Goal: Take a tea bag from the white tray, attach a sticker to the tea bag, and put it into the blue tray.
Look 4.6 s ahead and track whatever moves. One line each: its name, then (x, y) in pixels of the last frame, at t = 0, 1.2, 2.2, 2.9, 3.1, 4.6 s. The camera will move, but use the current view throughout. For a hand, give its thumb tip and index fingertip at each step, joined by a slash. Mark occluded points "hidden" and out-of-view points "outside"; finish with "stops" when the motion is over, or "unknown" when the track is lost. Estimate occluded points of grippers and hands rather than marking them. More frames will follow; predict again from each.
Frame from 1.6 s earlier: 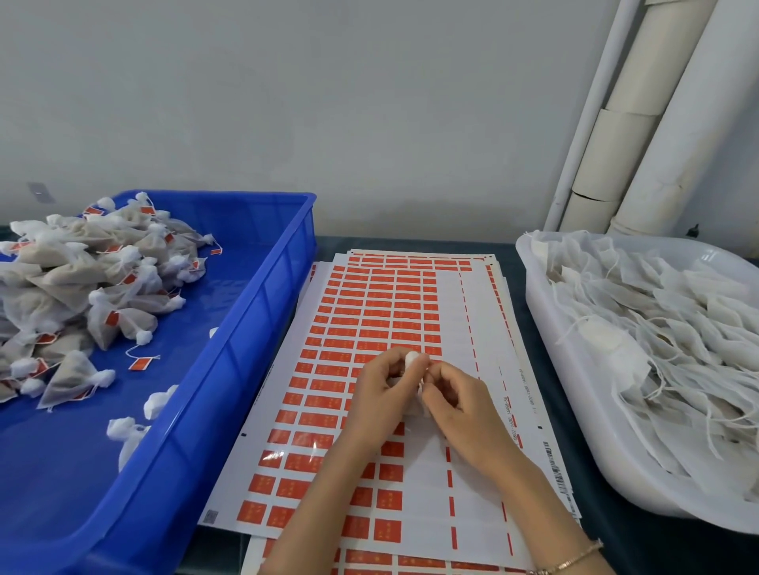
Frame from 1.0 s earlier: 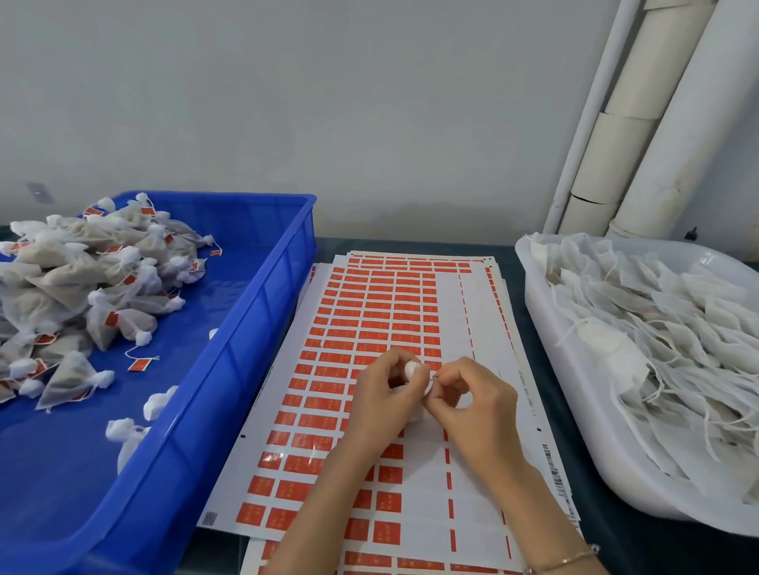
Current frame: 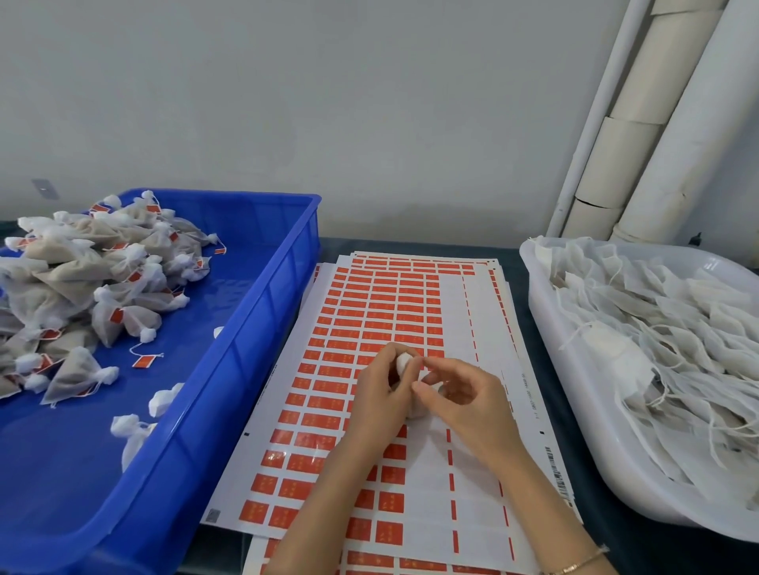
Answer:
sheet of red stickers: (377, 400) (377, 400) (377, 400) (377, 400) (377, 400) (393, 386)
left hand: (420, 357)/(425, 357) (395, 346)/(418, 357) (411, 351)/(429, 361) (418, 352)/(435, 366) (412, 351)/(433, 356) (399, 349)/(408, 364)
right hand: (417, 379)/(419, 356) (425, 377)/(425, 367) (436, 373)/(444, 368) (447, 364)/(452, 363) (458, 360)/(463, 363) (484, 341)/(522, 317)

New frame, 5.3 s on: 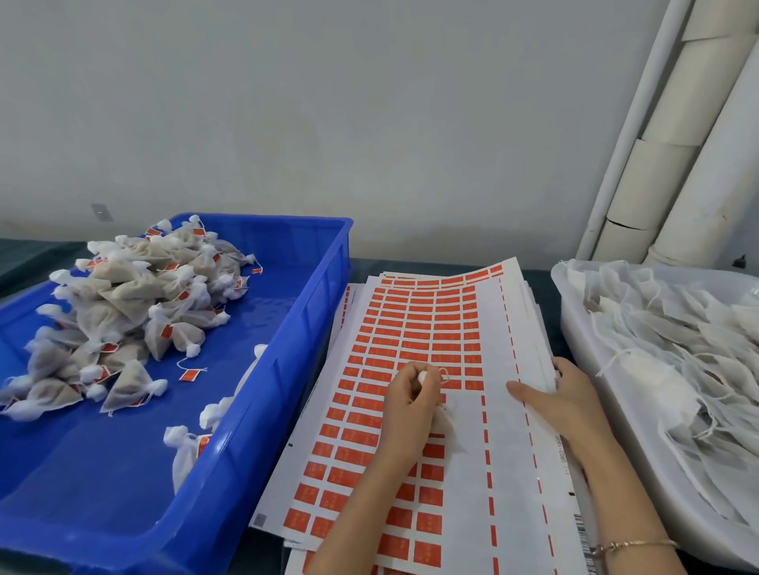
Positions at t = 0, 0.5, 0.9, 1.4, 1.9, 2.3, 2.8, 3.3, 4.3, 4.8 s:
white drawstring tea bag: (438, 411) (444, 398) (440, 401) (443, 407) (448, 388) (455, 408) (443, 407) (440, 412) (411, 387) (430, 410)
sheet of red stickers: (432, 401) (443, 395) (447, 392) (444, 386) (442, 397) (434, 407) (433, 405) (430, 404) stops
small red sticker: (474, 385) (474, 385) (474, 385) (474, 385) (474, 385) (474, 385) (474, 385) (480, 391) (456, 377) (493, 378)
left hand: (434, 365)/(441, 379) (445, 350)/(449, 363) (437, 351)/(441, 363) (452, 359)/(468, 351) (481, 386)/(479, 363) (487, 392)/(482, 371) (492, 406)/(476, 376) (477, 401)/(468, 381) (442, 367)/(439, 367) (446, 359)/(455, 366)
right hand: (506, 381)/(530, 366) (532, 363)/(533, 338) (536, 366)/(535, 339) (543, 372)/(523, 374) (514, 405)/(502, 378) (507, 398)/(500, 380) (506, 395)/(504, 383) (502, 391)/(502, 381) (484, 372)/(497, 338) (478, 369)/(482, 358)

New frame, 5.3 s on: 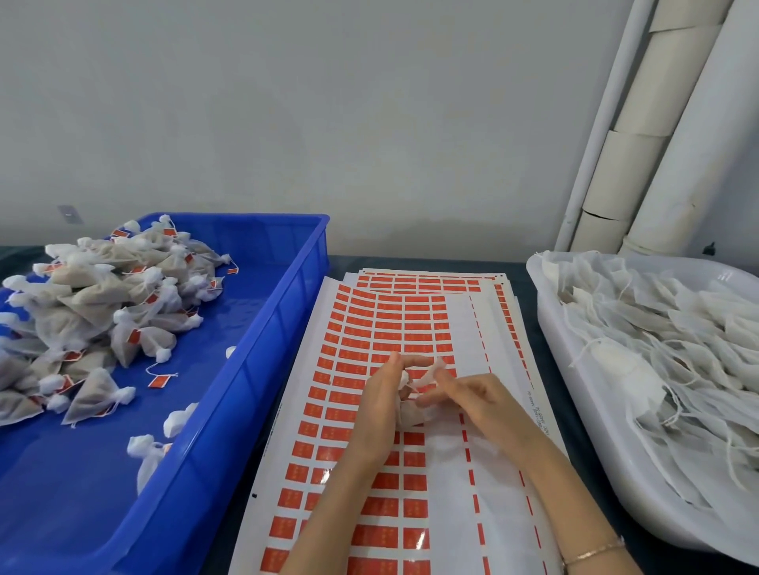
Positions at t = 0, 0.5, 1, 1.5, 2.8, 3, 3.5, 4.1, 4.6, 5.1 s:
white drawstring tea bag: (408, 403) (408, 391) (409, 398) (402, 395) (398, 394) (395, 393) (393, 392) (398, 395) (401, 406) (399, 409)
small red sticker: (434, 369) (480, 337) (446, 374) (445, 380) (438, 385) (435, 383) (428, 378) (436, 378) (433, 381) (429, 387)
left hand: (403, 358)/(434, 357) (438, 383)/(439, 384) (451, 392)/(452, 388) (444, 388)/(442, 381) (435, 381)/(437, 383) (431, 377)/(433, 381) (428, 375)/(426, 377) (436, 378)/(436, 380) (432, 376)/(436, 380) (423, 370)/(427, 380)
right hand: (433, 368)/(409, 400) (483, 339)/(443, 374) (444, 370)/(445, 374) (445, 375)/(448, 370) (444, 374)/(450, 357) (445, 365)/(450, 350) (441, 379)/(441, 375) (436, 378)/(438, 363) (438, 381)/(440, 371) (433, 390)/(431, 377)

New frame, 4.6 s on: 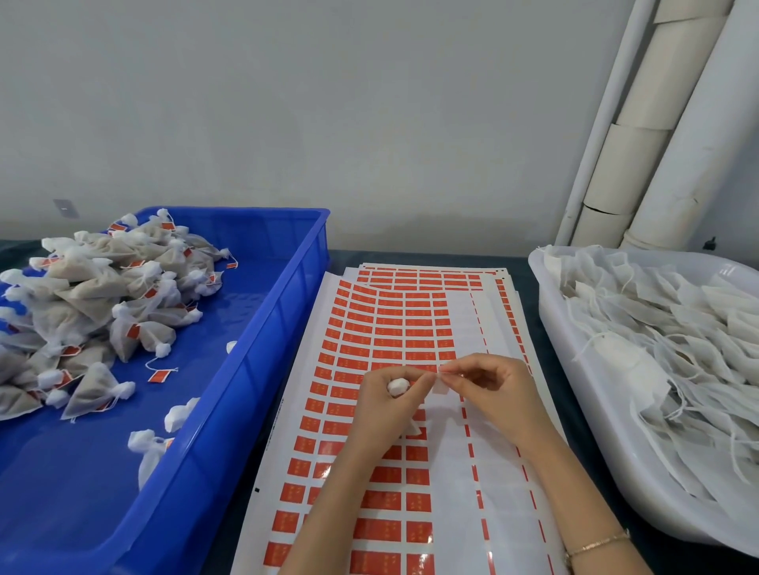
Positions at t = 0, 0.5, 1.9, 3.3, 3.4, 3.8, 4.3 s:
white drawstring tea bag: (403, 401) (401, 403) (406, 393) (180, 394) (184, 398) (192, 395) (192, 395)
small red sticker: (440, 375) (436, 380) (447, 378) (209, 379) hidden hidden hidden
left hand: (434, 370)/(439, 375) (426, 365)/(429, 374) (435, 373)/(427, 347) (156, 376)/(174, 358) (170, 380)/(183, 362) (349, 326)/(349, 283) (734, 440)/(716, 413)
right hand: (441, 376)/(443, 365) (435, 385)/(433, 372) (441, 375)/(442, 372) (168, 365)/(178, 364) (172, 376)/(175, 372) (394, 376)/(387, 345) (707, 470)/(702, 445)

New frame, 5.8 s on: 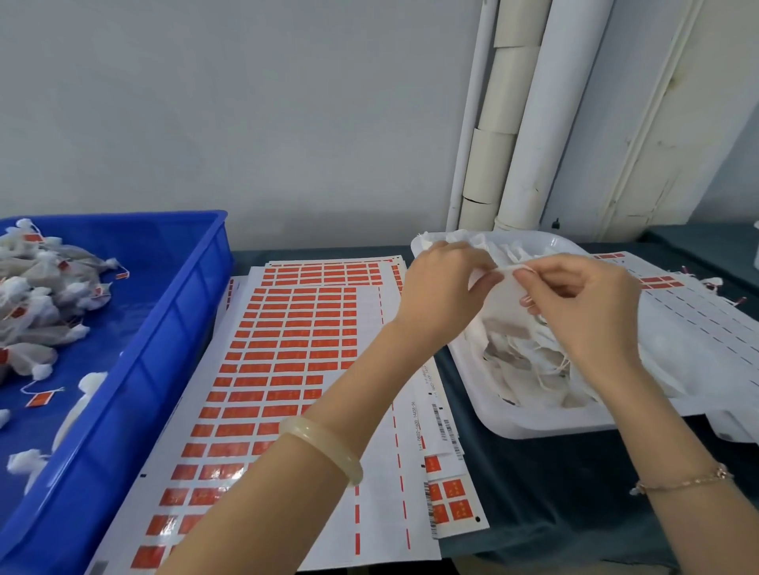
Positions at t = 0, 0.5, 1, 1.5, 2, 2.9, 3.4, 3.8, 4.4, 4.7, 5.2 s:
white drawstring tea bag: (505, 302) (317, 359) (307, 383) (313, 384) (311, 383) (317, 375) (314, 352) (287, 339) (315, 342) (310, 351) (318, 358)
left hand: (501, 264)/(495, 267) (316, 302)/(324, 316) (301, 336)/(310, 346) (325, 352)/(328, 356) (321, 353)/(326, 353) (328, 349)/(334, 355) (306, 342)/(323, 350) (279, 328)/(296, 318) (322, 356)/(326, 342) (308, 340)/(327, 341) (314, 342)/(319, 347)
right hand: (517, 269)/(518, 266) (339, 317)/(331, 319) (320, 356)/(319, 357) (328, 355)/(326, 352) (327, 354)/(330, 350) (369, 325)/(356, 325) (379, 325)/(366, 327) (333, 356)/(335, 354) (315, 361)/(313, 356) (330, 345)/(328, 342) (326, 349)/(330, 340)

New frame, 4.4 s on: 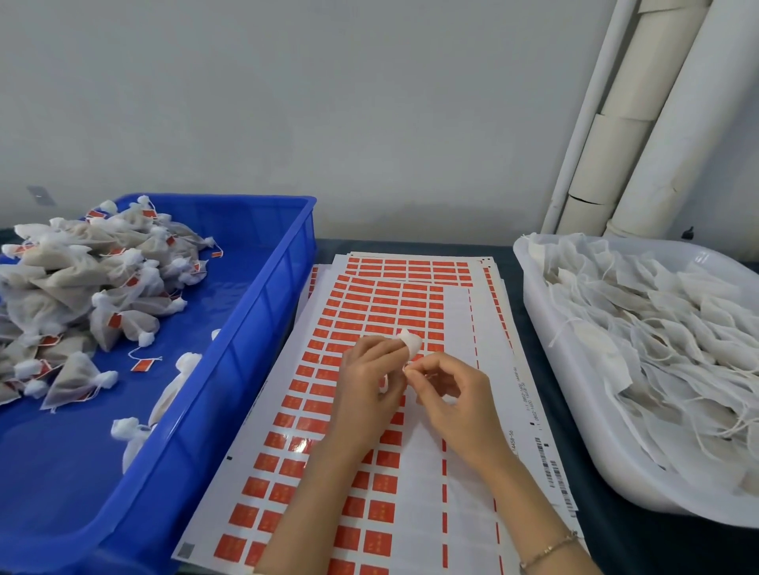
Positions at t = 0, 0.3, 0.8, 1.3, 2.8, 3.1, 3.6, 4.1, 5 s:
white drawstring tea bag: (404, 349) (399, 358) (406, 366) (402, 365) (403, 384) (404, 386) (407, 380) (408, 378) (399, 371)
left hand: (409, 364)/(414, 348) (397, 345)/(416, 348) (402, 348)/(406, 353) (394, 342)/(402, 351) (403, 349)/(417, 348) (409, 350)/(423, 345) (401, 344)/(417, 349) (421, 356)/(427, 346) (401, 344)/(411, 363)
right hand: (404, 371)/(404, 365) (421, 354)/(419, 350) (416, 357)/(421, 348) (418, 362)/(415, 359) (403, 379)/(409, 357) (400, 383)/(406, 361) (400, 382)/(413, 356) (409, 370)/(409, 357) (418, 359)/(421, 357)

